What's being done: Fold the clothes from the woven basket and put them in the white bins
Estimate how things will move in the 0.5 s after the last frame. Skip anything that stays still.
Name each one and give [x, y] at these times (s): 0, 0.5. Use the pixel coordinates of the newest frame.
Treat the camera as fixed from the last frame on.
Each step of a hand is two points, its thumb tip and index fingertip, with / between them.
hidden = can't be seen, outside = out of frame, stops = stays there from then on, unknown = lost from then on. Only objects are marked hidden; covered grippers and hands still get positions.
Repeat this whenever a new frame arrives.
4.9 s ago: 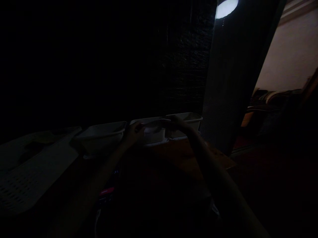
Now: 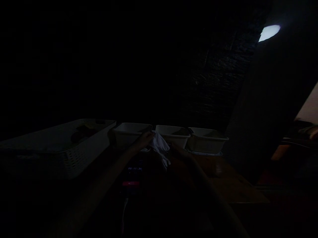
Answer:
small white garment: [160, 147] [161, 154]
left hand: [157, 133]/[155, 137] [159, 145]/[157, 147]
right hand: [169, 144]/[159, 140] [162, 151]/[164, 154]

